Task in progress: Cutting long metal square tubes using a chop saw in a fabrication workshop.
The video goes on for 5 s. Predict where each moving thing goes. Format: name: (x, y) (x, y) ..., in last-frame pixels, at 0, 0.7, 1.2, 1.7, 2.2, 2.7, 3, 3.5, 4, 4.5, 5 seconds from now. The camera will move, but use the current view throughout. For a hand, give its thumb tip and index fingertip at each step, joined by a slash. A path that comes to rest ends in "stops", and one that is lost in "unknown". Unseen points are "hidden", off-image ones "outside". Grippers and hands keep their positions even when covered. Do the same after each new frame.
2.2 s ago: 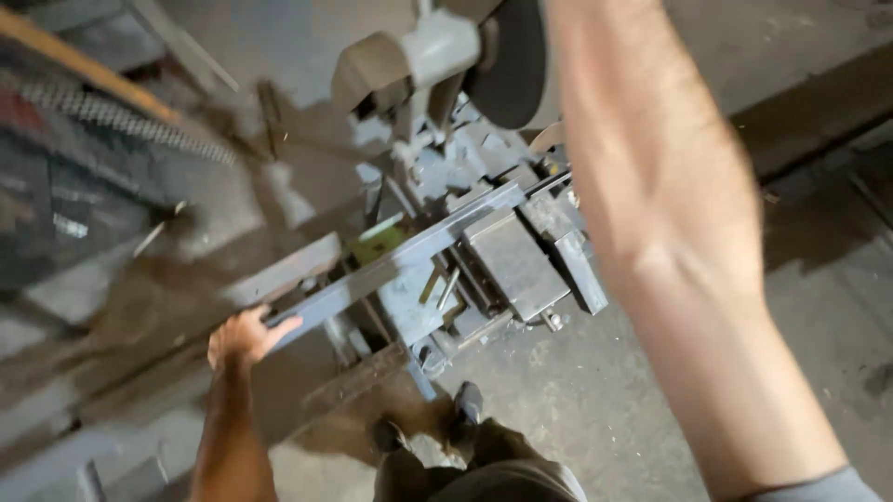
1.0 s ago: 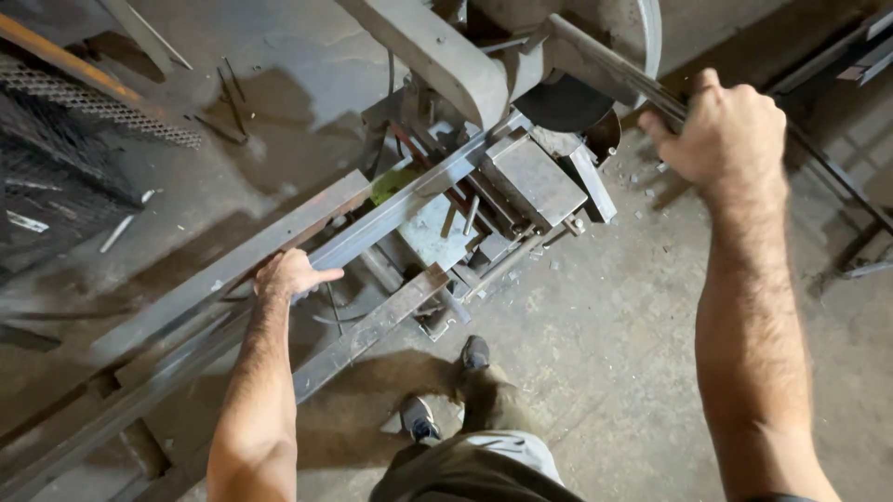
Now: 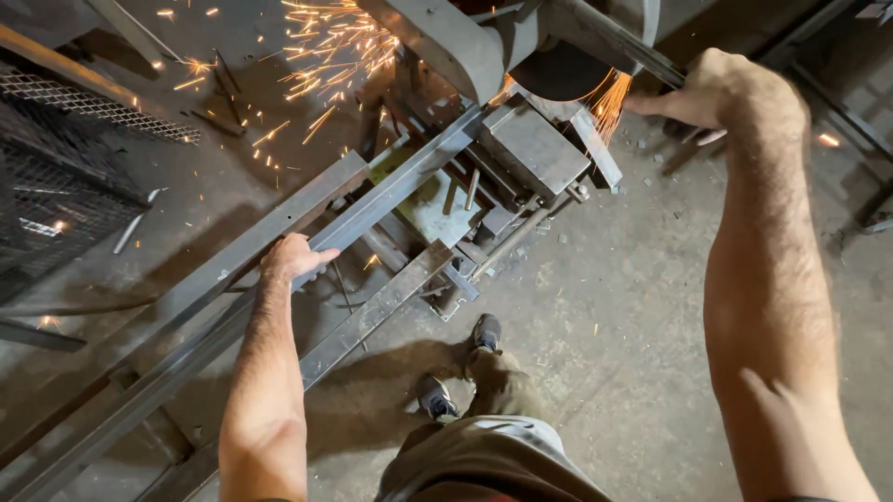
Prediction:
left hand: (337, 255)/(316, 258) (339, 252)/(319, 251) (340, 254)/(322, 253) (338, 253)/(319, 255) (344, 254)/(321, 249) (337, 253)/(315, 241) (339, 254)/(316, 233) stops
right hand: (630, 116)/(694, 104) (635, 113)/(670, 98) (634, 113)/(675, 79) (635, 123)/(668, 104) (637, 124)/(666, 110) (630, 126)/(655, 116) (623, 132)/(642, 122) (619, 138)/(653, 146) (621, 140)/(650, 132) (620, 141)/(643, 143) (622, 147)/(649, 147)

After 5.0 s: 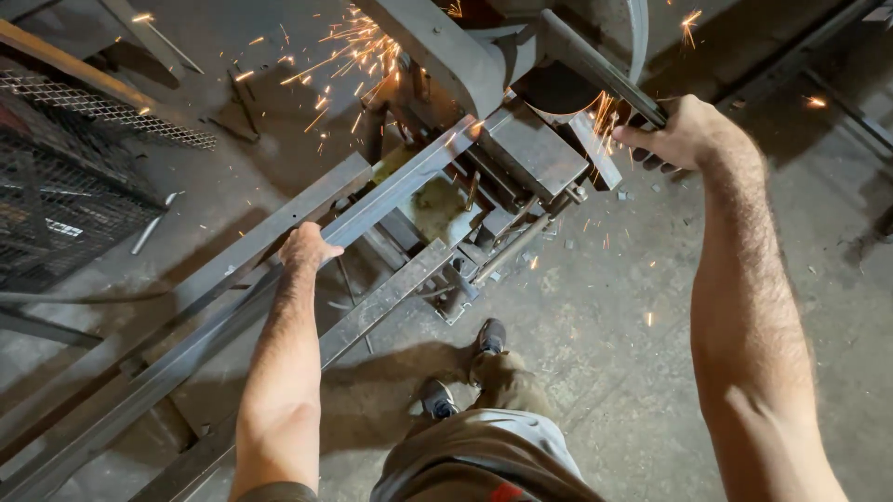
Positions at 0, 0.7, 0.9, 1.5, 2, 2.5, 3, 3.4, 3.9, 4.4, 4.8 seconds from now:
right hand: (615, 141)/(643, 142) (612, 143)/(640, 143) (612, 143)/(645, 145) (617, 147)/(659, 157) (613, 155)/(650, 157) (613, 154)/(644, 154) (615, 159)/(643, 157) (615, 163)/(642, 162) (611, 165)/(633, 151) stops

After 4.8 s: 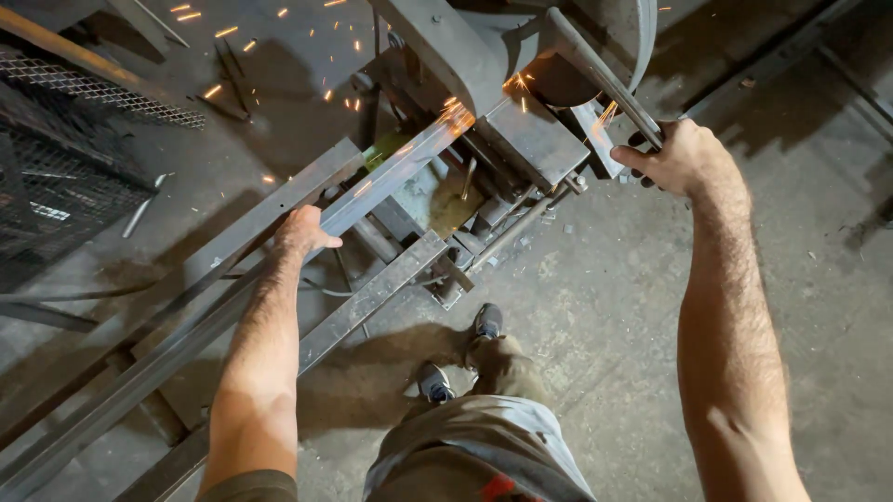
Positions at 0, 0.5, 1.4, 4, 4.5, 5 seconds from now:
long grey metal tube: (260, 279) (259, 280) (261, 282) (255, 320) (237, 324) (236, 395)
chop saw head with blade and handle: (536, 45) (532, 49) (528, 35) (20, 163) stops
left hand: (339, 246)/(321, 222) (339, 245)/(321, 222) (339, 242)/(320, 223) (152, 380)/(110, 412) outside outside
right hand: (615, 160)/(646, 138) (613, 159)/(655, 140) (607, 138)/(645, 123) unknown

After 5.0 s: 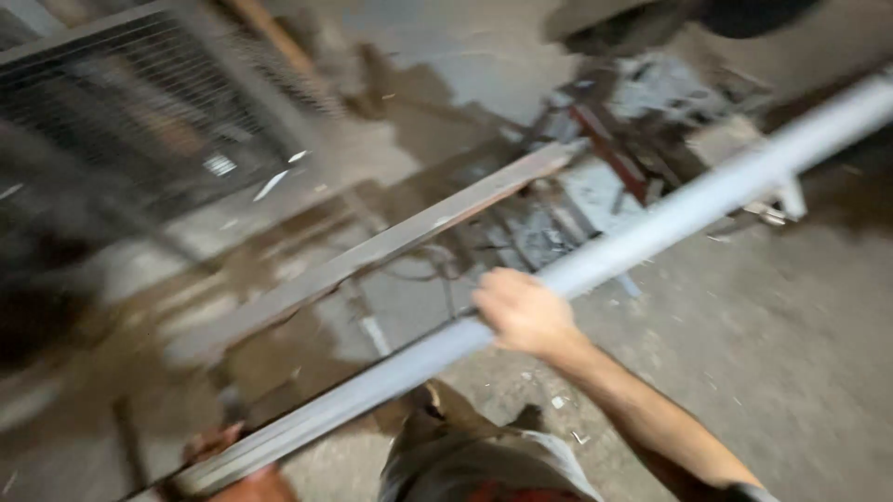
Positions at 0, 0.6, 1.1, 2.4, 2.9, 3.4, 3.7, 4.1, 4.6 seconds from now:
long grey metal tube: (453, 339) outside (651, 399) (468, 293) (467, 292) (476, 287) (487, 283) (489, 278) (483, 273)
left hand: outside/(232, 498) outside outside/(603, 465) unknown
right hand: (488, 323)/(491, 306) (592, 439)/(591, 385) outside (446, 301)/(410, 310) (435, 311)/(425, 344) (438, 308)/(427, 335) (446, 301)/(445, 325) (449, 301)/(446, 326) (443, 297)/(436, 322)

